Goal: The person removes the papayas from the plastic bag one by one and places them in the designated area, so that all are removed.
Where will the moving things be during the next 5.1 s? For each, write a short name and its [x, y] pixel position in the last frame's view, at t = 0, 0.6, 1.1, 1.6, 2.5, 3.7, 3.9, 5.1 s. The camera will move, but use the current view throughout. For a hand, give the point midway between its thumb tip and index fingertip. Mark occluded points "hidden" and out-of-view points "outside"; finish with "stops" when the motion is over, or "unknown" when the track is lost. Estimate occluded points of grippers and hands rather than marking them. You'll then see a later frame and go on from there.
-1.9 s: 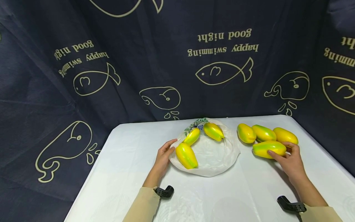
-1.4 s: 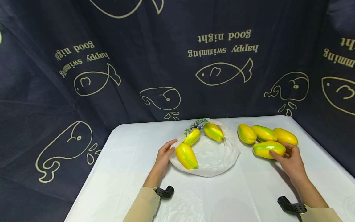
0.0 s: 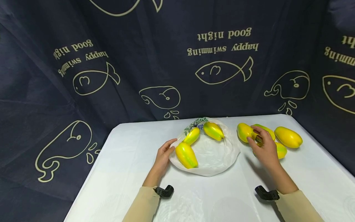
yellow-green papaya: [186, 155] [186, 155] [186, 155] [186, 155] [186, 155] [185, 157] [185, 156] [170, 136]
left hand: [176, 144] [176, 144] [176, 144] [175, 142] [183, 145] [184, 154] [184, 153] [165, 135]
right hand: [252, 132] [233, 132] [230, 140] stops

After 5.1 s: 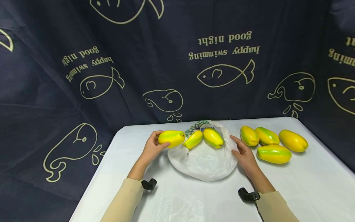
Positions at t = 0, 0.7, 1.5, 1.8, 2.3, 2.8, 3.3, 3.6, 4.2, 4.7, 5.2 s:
yellow-green papaya: [171, 139] [157, 135] [152, 141] [153, 143] [152, 145] [151, 145] [151, 145] stops
left hand: [167, 138] [153, 135] [150, 142] [150, 143] [152, 145] [152, 144] [150, 142] [151, 136] [174, 133] [190, 138] [192, 138]

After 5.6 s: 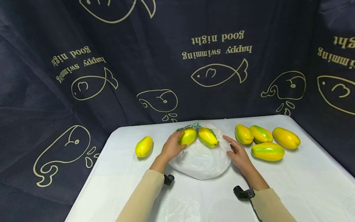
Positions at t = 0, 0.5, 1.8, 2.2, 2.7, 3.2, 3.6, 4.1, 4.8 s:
yellow-green papaya: [187, 138] [188, 137] [184, 136] [179, 133] [170, 136] [158, 138] [146, 137] [131, 136] [125, 145]
left hand: [186, 138] [186, 139] [179, 136] [173, 132] [163, 131] [153, 132] [140, 128] [125, 125] [122, 133]

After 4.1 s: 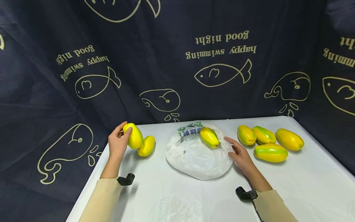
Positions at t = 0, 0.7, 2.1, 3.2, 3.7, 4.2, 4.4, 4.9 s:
yellow-green papaya: [134, 136] [128, 144] [132, 146] stops
left hand: [127, 124] [124, 133] [131, 138] [125, 136] [130, 127] [156, 124] [166, 126] [190, 130]

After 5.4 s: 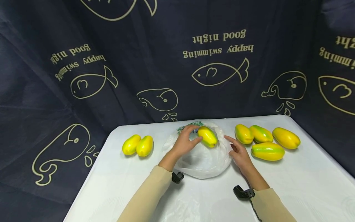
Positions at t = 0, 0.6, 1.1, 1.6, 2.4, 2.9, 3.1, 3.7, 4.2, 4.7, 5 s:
yellow-green papaya: [207, 137] [208, 136] [208, 136] [209, 139] [208, 141] [198, 140] [191, 139] [175, 143] [163, 149] [154, 154] [152, 157]
left hand: [201, 133] [206, 134] [206, 135] [205, 136] [203, 140] [195, 139] [189, 139] [172, 143] [159, 150] [151, 155] [149, 158]

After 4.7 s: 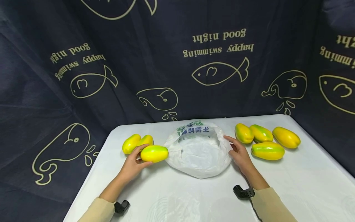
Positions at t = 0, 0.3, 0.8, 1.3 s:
yellow-green papaya: [154, 154] [152, 157] [150, 161] [149, 162]
left hand: [150, 154] [149, 157] [146, 161] [145, 161]

